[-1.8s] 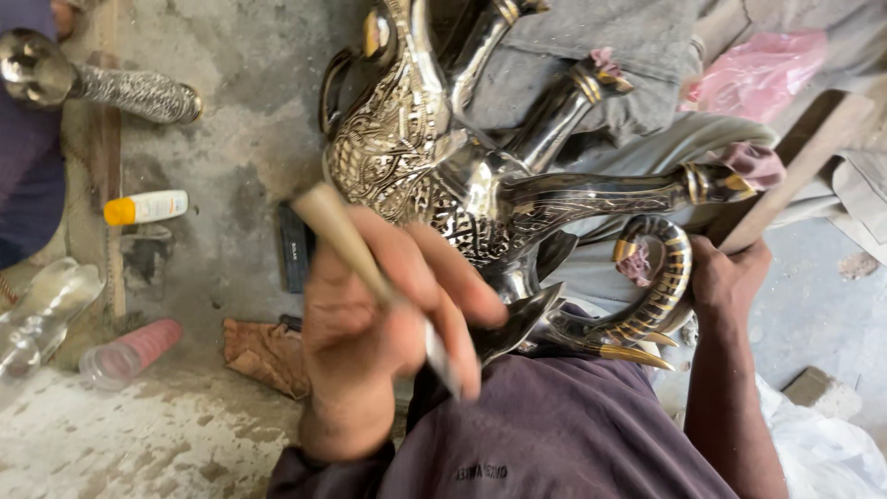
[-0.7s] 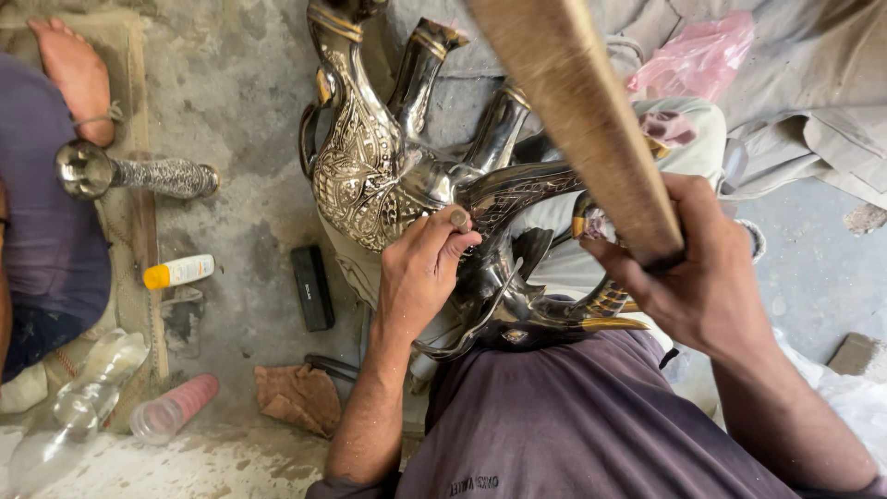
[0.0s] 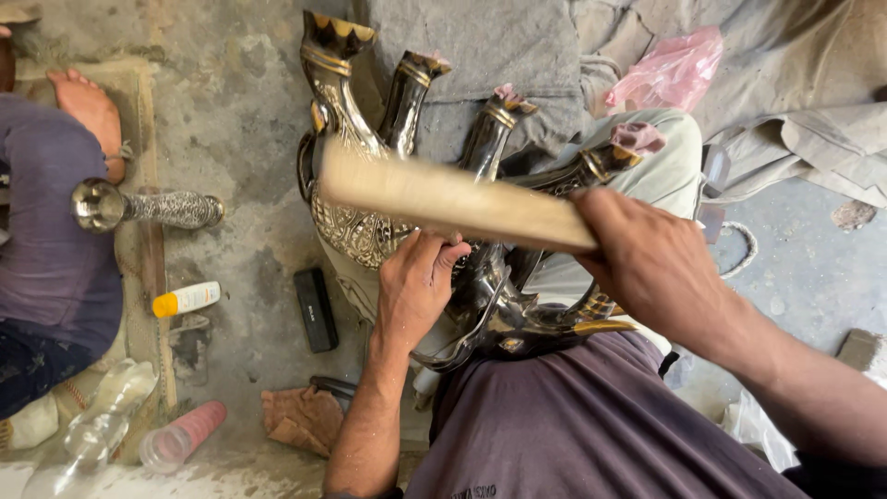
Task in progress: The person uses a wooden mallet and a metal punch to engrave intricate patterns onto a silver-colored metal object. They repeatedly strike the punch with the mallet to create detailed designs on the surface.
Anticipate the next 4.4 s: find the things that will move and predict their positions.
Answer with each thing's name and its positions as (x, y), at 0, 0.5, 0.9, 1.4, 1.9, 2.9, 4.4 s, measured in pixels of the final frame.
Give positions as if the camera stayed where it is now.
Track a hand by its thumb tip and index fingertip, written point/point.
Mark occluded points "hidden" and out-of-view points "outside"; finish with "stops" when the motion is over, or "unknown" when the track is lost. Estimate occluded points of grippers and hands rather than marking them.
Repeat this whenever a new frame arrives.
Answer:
wooden mallet stick: (492, 212) (484, 220) (482, 201) (499, 205) (505, 211) (465, 187) (486, 215)
right hand: (584, 244)/(585, 209) (576, 252)/(577, 212) (567, 245)/(577, 203) (576, 236)/(591, 203) (589, 255)/(594, 212) (566, 218)/(588, 187) (565, 241)/(586, 204)

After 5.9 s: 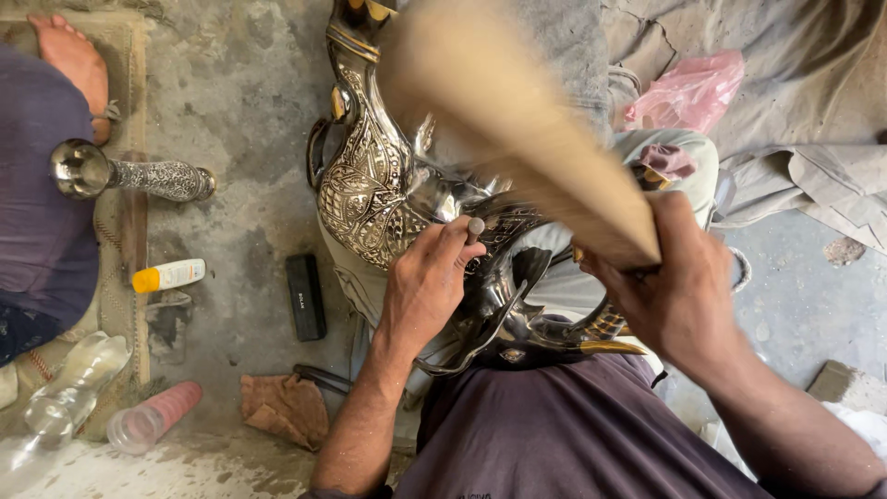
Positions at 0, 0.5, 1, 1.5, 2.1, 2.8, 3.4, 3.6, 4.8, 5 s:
wooden mallet stick: (547, 159) (520, 204) (573, 140) (440, 143) (490, 219) (485, 211) (497, 212) (481, 185) (501, 207) (496, 220)
metal engraving punch: (474, 230) (473, 235) (444, 235) (451, 233) (459, 249) (460, 246) (461, 242) (458, 240) (460, 239) (462, 248)
left hand: (477, 249)/(474, 221) (478, 251)/(475, 224) (468, 244)/(457, 238) (472, 248)/(460, 238) (472, 255)/(459, 242) (473, 253)/(460, 238) (470, 252)/(458, 230) (469, 254)/(459, 233) (472, 250)/(462, 224) (472, 251)/(464, 225)
right hand: (579, 251)/(625, 215) (592, 265)/(624, 229) (584, 261)/(625, 196) (573, 213)/(577, 183) (590, 218)/(584, 194) (589, 224)/(588, 190) (581, 240)/(596, 197) (587, 240)/(593, 205) (614, 220)/(610, 198) (602, 229)/(610, 211)

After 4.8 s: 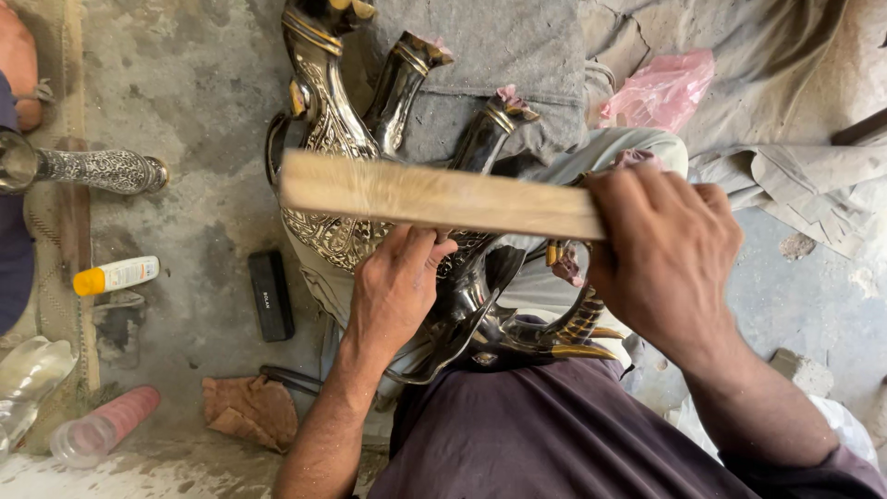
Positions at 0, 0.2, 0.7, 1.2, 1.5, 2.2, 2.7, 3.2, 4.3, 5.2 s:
wooden mallet stick: (485, 202) (479, 215) (508, 150) (515, 136) (515, 130) (450, 151) (470, 186) (497, 204) (466, 193) (514, 242)
metal engraving punch: (441, 234) (444, 244) (448, 229) (408, 240) (436, 220) (442, 217) (448, 224) (452, 227) (433, 260) hidden
left hand: (453, 245)/(443, 219) (453, 246)/(445, 220) (455, 248)/(446, 220) (437, 245)/(425, 231) (453, 235)/(437, 226) (462, 232)/(445, 221) (460, 232)/(447, 210) (460, 231)/(449, 212) (453, 269)/(439, 257) (451, 274)/(447, 260)
right hand: (599, 218)/(597, 196) (587, 227)/(597, 210) (590, 231)/(597, 201) (603, 210)/(624, 169) (599, 198)/(629, 152) (600, 210)/(597, 177) (588, 212)/(593, 193) (598, 231)/(609, 204) (544, 251)/(561, 204) (570, 237)/(578, 221)

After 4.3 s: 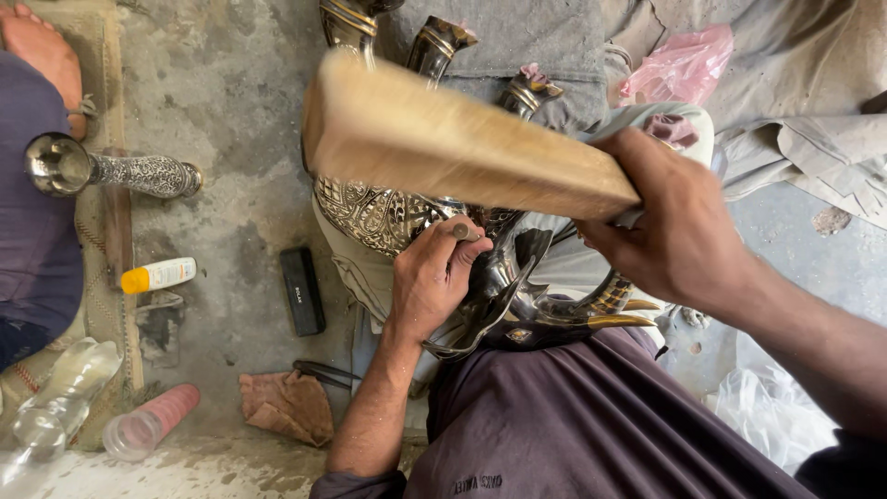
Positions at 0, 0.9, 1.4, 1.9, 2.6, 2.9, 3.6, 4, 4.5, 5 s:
wooden mallet stick: (499, 159) (546, 207) (546, 217) (544, 213) (537, 200) (516, 156) (557, 140) (497, 171) (520, 150) (536, 199)
metal engraving punch: (467, 233) hidden hidden hidden (472, 234) (474, 227) (440, 234) (466, 226) (440, 224) hidden
left hand: (487, 240)/(472, 229) (485, 247)/(480, 233) (484, 244)/(478, 230) (484, 243)/(476, 226) (486, 243)/(478, 227) (487, 240)/(477, 223) (465, 238)/(455, 229) (482, 237)/(470, 221) (467, 230)/(455, 222) (483, 233)/(468, 219)
right hand: (578, 210)/(593, 161) (602, 198)/(610, 181) (593, 205)/(610, 186) (589, 217)/(612, 192) (596, 222)/(611, 189) (580, 215)/(607, 192) (610, 219)/(643, 186) (588, 212)/(611, 202) (593, 222)/(625, 178) (600, 198)/(618, 180)

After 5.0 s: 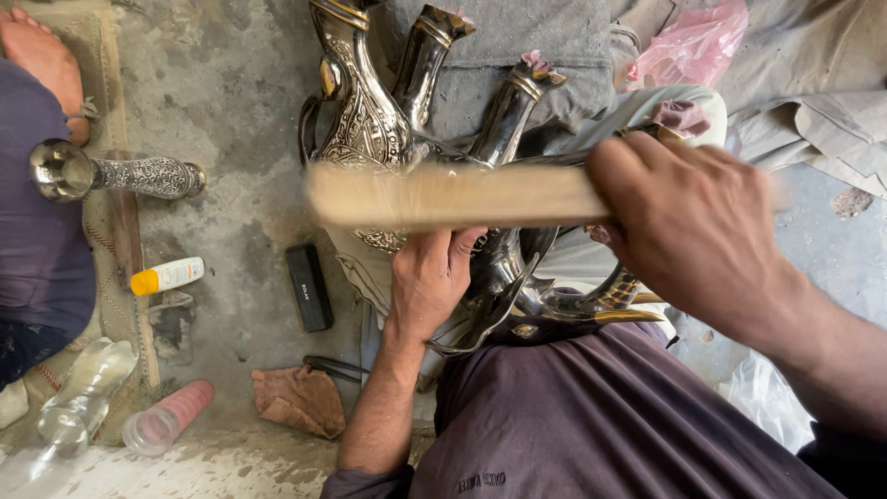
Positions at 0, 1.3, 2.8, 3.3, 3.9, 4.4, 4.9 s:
wooden mallet stick: (534, 195) (509, 188) (510, 181) (537, 139) (534, 175) (522, 174) (561, 214)
metal engraving punch: hidden hidden hidden (478, 190) (473, 201) (469, 231) (466, 236)
left hand: (481, 230)/(465, 217) (487, 228)/(474, 209) (490, 219)/(474, 193) (493, 206)/(483, 188) (489, 206)/(476, 193) (492, 235)/(480, 225) (480, 240)/(467, 228)
right hand: (600, 193)/(619, 175) (604, 196)/(624, 171) (610, 195)/(634, 177) (635, 200)/(670, 150) (607, 221)/(647, 184) (616, 227)/(641, 178) (607, 205)/(627, 201)

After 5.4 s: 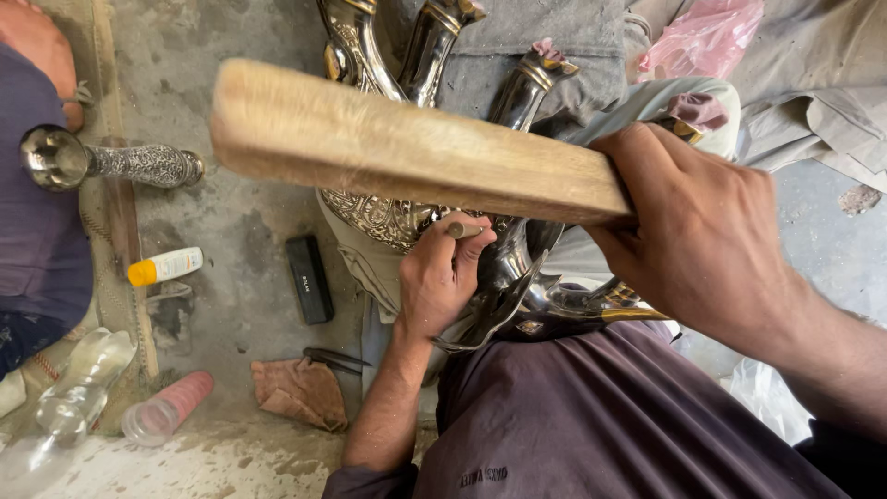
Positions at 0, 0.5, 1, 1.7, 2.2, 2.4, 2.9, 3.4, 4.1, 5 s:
wooden mallet stick: (471, 162) (548, 209) (560, 213) (799, 131) (817, 96) (844, 35) (595, 144) (566, 109) (545, 113) (555, 145)
metal engraving punch: (466, 230) hidden hidden (330, 271) (441, 183) (474, 166) (480, 161) (476, 143) (467, 158) (483, 173)
left hand: (490, 237)/(477, 228) (481, 237)/(468, 228) (480, 241)/(471, 225) (356, 264)/(332, 251) (469, 188)/(447, 173) (494, 177)/(472, 154) (500, 172)/(476, 149) (499, 165)/(476, 140) (501, 175)/(479, 171) (497, 185)/(480, 162)
right hand: (598, 216)/(614, 161) (602, 202)/(619, 193) (602, 211)/(629, 194) (703, 198)/(717, 200) (724, 181)/(750, 165) (730, 183)/(782, 125) (661, 169)/(669, 130) (646, 183)/(669, 139) (655, 174)/(659, 147) (663, 190)/(673, 161)

